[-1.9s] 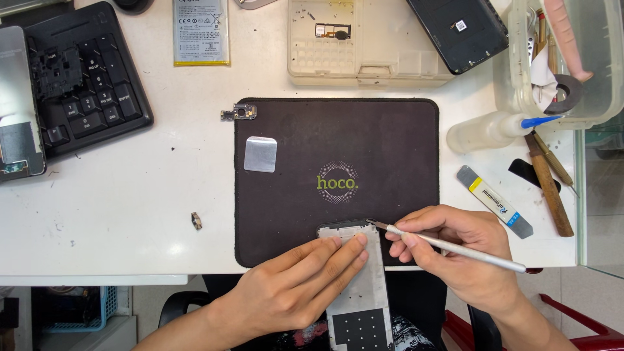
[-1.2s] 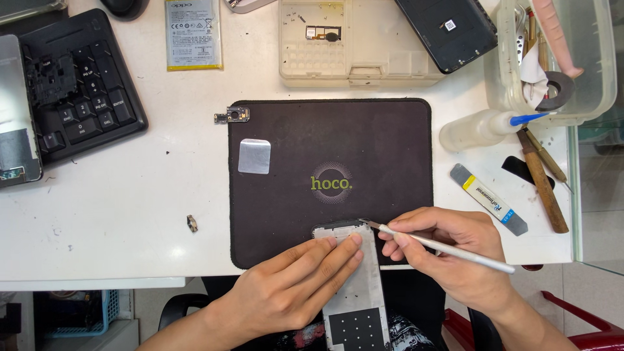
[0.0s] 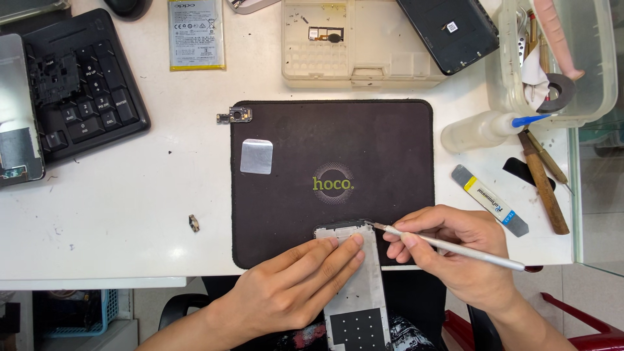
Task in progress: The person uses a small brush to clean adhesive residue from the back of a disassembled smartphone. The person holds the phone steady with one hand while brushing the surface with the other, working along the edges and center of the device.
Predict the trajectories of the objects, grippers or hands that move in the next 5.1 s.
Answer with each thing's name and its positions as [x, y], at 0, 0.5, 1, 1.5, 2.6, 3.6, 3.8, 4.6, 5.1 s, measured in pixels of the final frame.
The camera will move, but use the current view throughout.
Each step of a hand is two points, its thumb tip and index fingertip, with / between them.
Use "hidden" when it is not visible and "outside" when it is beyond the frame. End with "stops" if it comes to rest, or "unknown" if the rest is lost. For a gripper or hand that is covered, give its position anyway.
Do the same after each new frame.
slim silver-handled scraping tool: [447, 246] [439, 246] [442, 246] [438, 246] [440, 247] [387, 236] [386, 229] [410, 246] [445, 266]
right hand: [408, 240]/[399, 229] [405, 240]/[395, 229] [405, 241]/[396, 230] [404, 241]/[394, 230] [405, 240]/[395, 230] [379, 225]/[366, 210] [381, 222]/[369, 209] [402, 239]/[368, 220] [403, 239]/[408, 189]

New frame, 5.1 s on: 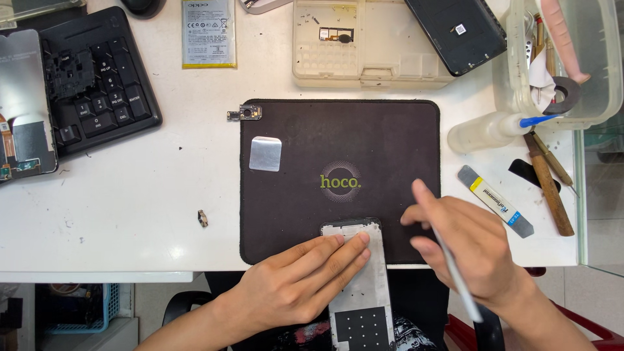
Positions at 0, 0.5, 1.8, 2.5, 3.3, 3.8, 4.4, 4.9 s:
slim silver-handled scraping tool: [450, 261] [467, 250] [455, 241] [451, 241] [450, 240] [447, 239] [447, 243] [447, 244]
right hand: [408, 235]/[414, 186] [411, 237]/[403, 222] [396, 231]/[392, 222] [395, 233]/[390, 223] [395, 230]/[389, 220] stops

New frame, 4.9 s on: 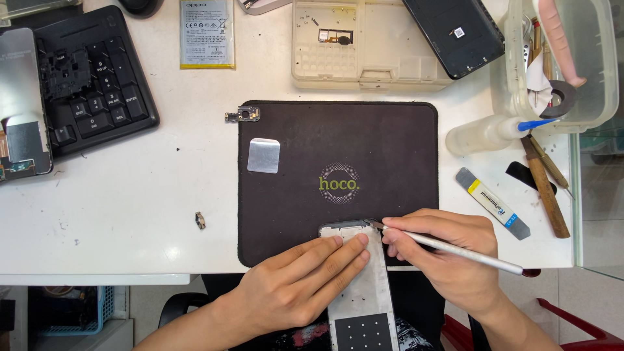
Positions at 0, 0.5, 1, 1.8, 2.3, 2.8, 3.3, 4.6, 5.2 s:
silver and black smartphone frame: [358, 292] [358, 293] [356, 294] [357, 293] [314, 319] [194, 347] [164, 342] [390, 290] [389, 289]
slim silver-handled scraping tool: [445, 247] [413, 237] [395, 234] [408, 222] [403, 271] [373, 292] outside [520, 284] [469, 263]
left hand: [341, 270]/[364, 252] [342, 272]/[364, 253] [339, 272]/[362, 253] [336, 275]/[361, 252] [273, 314]/[282, 292] outside/[164, 323] outside/[136, 310] [363, 281]/[383, 256] [363, 274]/[377, 258]
right hand: [391, 234]/[386, 220] [377, 232]/[374, 212] [380, 232]/[368, 212] [380, 226]/[381, 214] [368, 261]/[398, 242] [337, 276]/[360, 257] [333, 317]/[326, 251] [515, 285]/[449, 226] [433, 256]/[434, 239]

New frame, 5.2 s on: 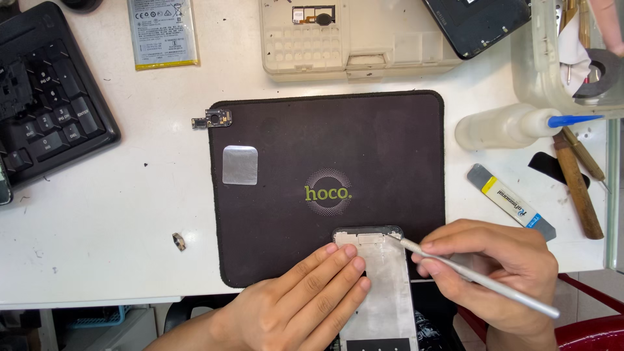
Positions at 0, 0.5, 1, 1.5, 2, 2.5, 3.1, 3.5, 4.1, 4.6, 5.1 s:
silver and black smartphone frame: [374, 310] [374, 311] [374, 314] [374, 316] [373, 316] [375, 318] [376, 320] [375, 321] [373, 320] [365, 330] [344, 280]
slim silver-handled scraping tool: [472, 275] [466, 273] [477, 267] [479, 261] [478, 260] [463, 269] [463, 270] [452, 272] [442, 266] [449, 317] [389, 333]
left hand: [345, 291]/[361, 273] [348, 289]/[362, 273] [347, 290]/[359, 272] [348, 297]/[359, 275] [348, 297]/[359, 276] [348, 299]/[360, 276] [347, 302]/[359, 277] [346, 301]/[360, 278] [345, 300]/[360, 278] [347, 313]/[362, 292] outside/[231, 289]
right hand: [430, 265]/[431, 245] [421, 258]/[424, 243] [427, 257]/[433, 236] [440, 243]/[440, 232] [439, 241]/[437, 230] [426, 253]/[429, 240] [419, 247]/[421, 236] [406, 251]/[408, 239] [402, 256]/[405, 236] [405, 328]/[390, 303] [381, 314]/[368, 305]

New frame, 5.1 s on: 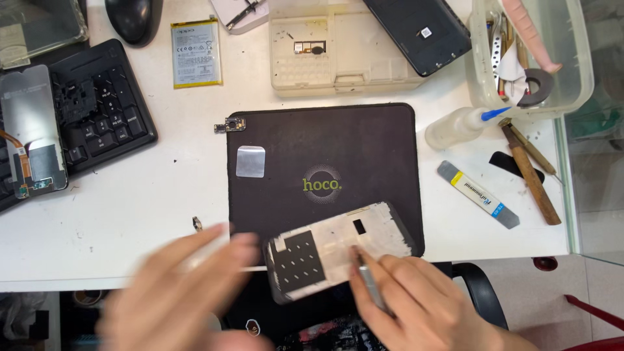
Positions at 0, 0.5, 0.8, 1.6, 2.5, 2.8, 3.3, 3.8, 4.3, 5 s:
silver and black smartphone frame: [339, 253] [326, 237] stops
slim silver-handled scraping tool: [375, 295] [462, 258] [452, 265] [434, 266] stops
left hand: [270, 315]/[253, 237] [344, 275]/[348, 232] [351, 279]/[358, 229] stops
right hand: [370, 282]/[358, 271] [539, 274]/[428, 215] [426, 240]/[427, 224] [405, 240]/[413, 232] [403, 238]/[412, 229] stops

